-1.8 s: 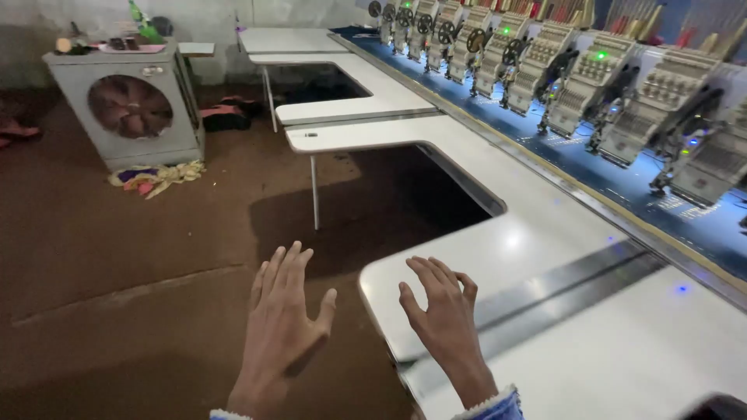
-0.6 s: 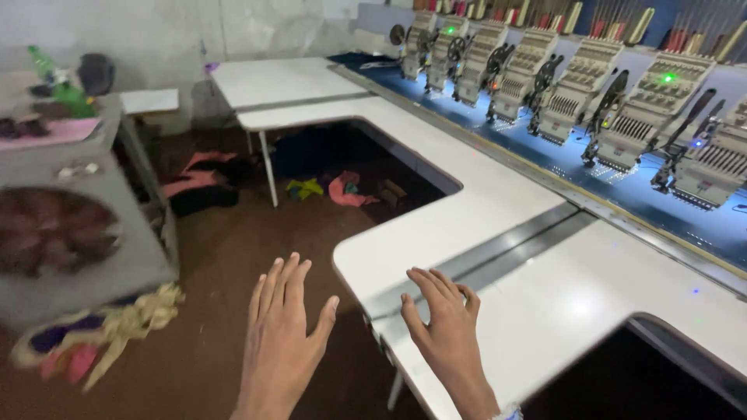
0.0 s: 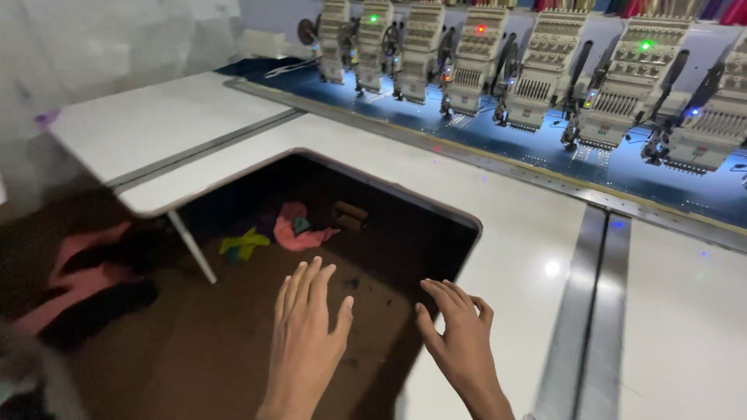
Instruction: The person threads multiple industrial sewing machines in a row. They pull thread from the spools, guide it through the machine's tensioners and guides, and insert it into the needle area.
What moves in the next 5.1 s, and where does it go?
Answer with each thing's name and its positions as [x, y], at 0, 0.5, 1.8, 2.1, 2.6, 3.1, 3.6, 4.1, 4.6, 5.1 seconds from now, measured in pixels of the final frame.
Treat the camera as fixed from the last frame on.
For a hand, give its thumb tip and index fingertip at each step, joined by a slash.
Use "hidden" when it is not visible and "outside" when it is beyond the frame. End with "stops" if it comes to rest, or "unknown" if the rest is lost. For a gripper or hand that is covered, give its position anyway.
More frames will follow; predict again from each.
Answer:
left hand: [347, 302]/[330, 268] [344, 151]/[341, 137] [440, 114]/[441, 112] [449, 116]/[452, 120] [452, 112]/[450, 117] [443, 107]/[444, 114] [448, 108]/[450, 113] [444, 112]/[448, 116] [446, 119]/[442, 120] [442, 116]/[445, 122]
right hand: [419, 309]/[420, 285] [388, 181]/[394, 171] [439, 128]/[445, 132] [439, 135]/[438, 140] [441, 119]/[440, 123] [451, 115]/[455, 119] [450, 128]/[447, 129] [452, 113]/[450, 117] [451, 112]/[449, 115] [455, 120]/[456, 121]

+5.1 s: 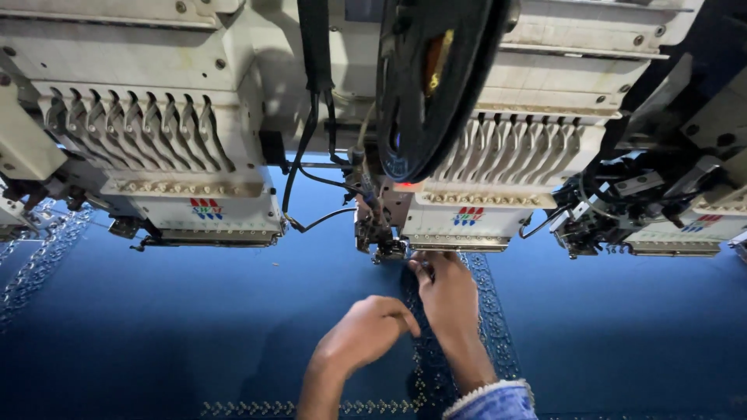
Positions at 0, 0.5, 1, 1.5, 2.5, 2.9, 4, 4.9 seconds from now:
thin embroidery thread: [413, 271] [413, 297] [408, 273] [399, 273] [411, 292] [396, 285] [404, 280] [419, 266]
left hand: [397, 319]/[421, 339] [405, 283]/[413, 289] [395, 279]/[400, 288] [384, 282]/[389, 286] [410, 319]/[420, 328] [373, 265]/[384, 273] [371, 306]/[389, 322] [419, 253]/[421, 256]
right hand: [415, 263]/[414, 259] [430, 315]/[418, 326] [421, 272]/[413, 276] [410, 271]/[403, 275] [407, 274]/[414, 293] [406, 299]/[412, 306] [416, 265]/[411, 267] [420, 265]/[421, 280]

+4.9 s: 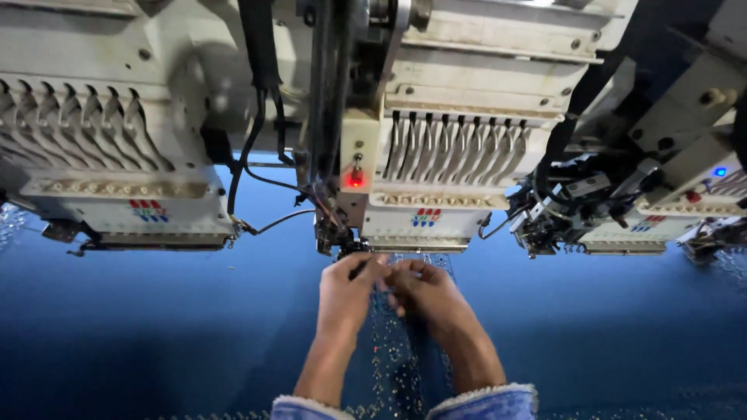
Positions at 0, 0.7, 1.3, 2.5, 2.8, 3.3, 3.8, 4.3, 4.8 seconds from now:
thin embroidery thread: [385, 268] [384, 263] [369, 255] [374, 257] [373, 254] [379, 258] [385, 274] [356, 287] [374, 287]
left hand: [385, 255]/[388, 259] [381, 269]/[382, 272] [333, 258]/[356, 264] [354, 270]/[352, 296] [332, 257]/[334, 253] [371, 265]/[376, 269] [371, 302]/[387, 302] [331, 266]/[330, 269] [370, 305]/[362, 310]
right hand: [386, 267]/[388, 283] [386, 256]/[398, 268] [388, 261]/[394, 266] [387, 254]/[394, 266] [386, 255]/[396, 268] [387, 255]/[401, 273] [388, 261]/[413, 284] [377, 289]/[374, 288] [386, 270]/[375, 273]

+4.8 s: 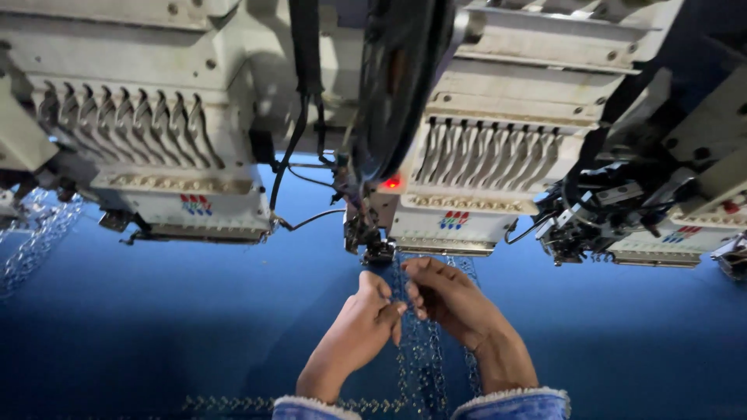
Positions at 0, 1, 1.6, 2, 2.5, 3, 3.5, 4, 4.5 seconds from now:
thin embroidery thread: [403, 283] [415, 289] [398, 307] [397, 283] [393, 279] [399, 286] [396, 283] [389, 282] [390, 259]
left hand: [398, 301]/[391, 305] [401, 272]/[403, 273] [398, 305]/[401, 306] [390, 278]/[390, 278] [375, 262]/[387, 299] [394, 278]/[385, 298] [383, 279]/[392, 280] [373, 271]/[380, 293] [372, 262]/[372, 269]
right hand: [415, 268]/[404, 271] [440, 316]/[435, 323] [390, 325]/[384, 332] [409, 285]/[403, 292] [412, 284]/[404, 289] [412, 286]/[401, 290] [409, 285]/[401, 284] [400, 286]/[398, 295] [404, 262]/[410, 272]

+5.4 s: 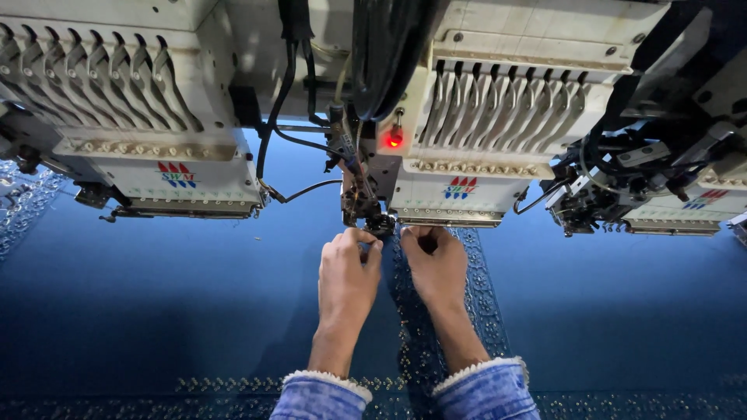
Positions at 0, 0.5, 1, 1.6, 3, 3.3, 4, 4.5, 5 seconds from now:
left hand: [375, 244]/[373, 244] [377, 245]/[376, 241] [378, 247]/[379, 239] [382, 248]/[384, 222] [393, 256]/[388, 220] [391, 250]/[387, 219] [390, 248]/[388, 219] [390, 252]/[390, 220] [392, 242]/[389, 221]

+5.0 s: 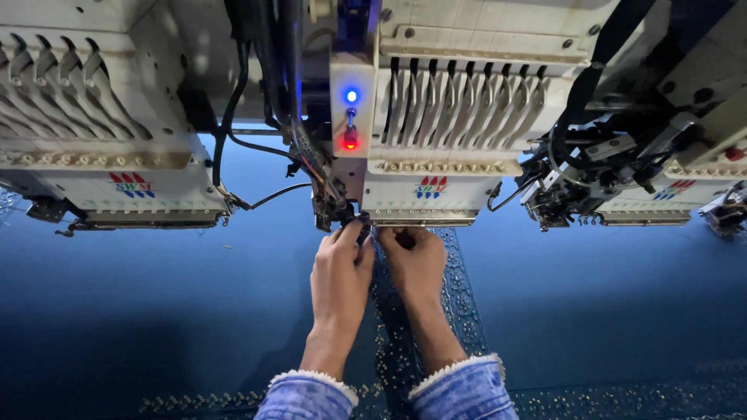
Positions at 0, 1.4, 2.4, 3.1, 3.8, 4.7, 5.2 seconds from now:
thin embroidery thread: [375, 231] [364, 245] [371, 257] [382, 251] [376, 247] outside hidden
left hand: [368, 245]/[364, 224] [329, 276]/[326, 276] [359, 283]/[361, 296] [386, 298]/[377, 325] [377, 292]/[366, 308] outside unknown
right hand: [385, 231]/[388, 247] [386, 249]/[376, 233] [381, 249]/[377, 233] [408, 222]/[406, 255] [386, 225]/[387, 240] outside unknown

